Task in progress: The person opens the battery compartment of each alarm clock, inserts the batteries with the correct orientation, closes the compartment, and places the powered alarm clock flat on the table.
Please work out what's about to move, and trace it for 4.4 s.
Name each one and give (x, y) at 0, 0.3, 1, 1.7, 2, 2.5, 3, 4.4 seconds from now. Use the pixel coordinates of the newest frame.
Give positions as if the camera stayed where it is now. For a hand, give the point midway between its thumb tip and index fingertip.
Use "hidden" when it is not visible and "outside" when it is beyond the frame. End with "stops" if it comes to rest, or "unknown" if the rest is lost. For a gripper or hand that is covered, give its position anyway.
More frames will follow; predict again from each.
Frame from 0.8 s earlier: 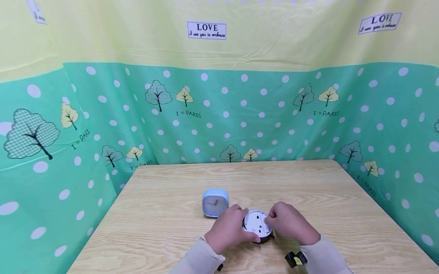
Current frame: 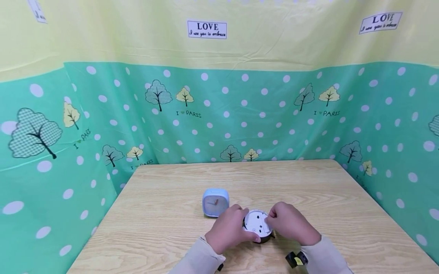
black round alarm clock with white back: (258, 226) (258, 226) (258, 226) (258, 226) (257, 226) (257, 225) (258, 227) (254, 212)
left hand: (252, 228) (252, 228) (252, 228) (252, 229) (252, 228) (251, 228) (236, 228) (257, 203)
right hand: (268, 225) (267, 225) (267, 224) (264, 222) (265, 223) (265, 223) (265, 218) (274, 212)

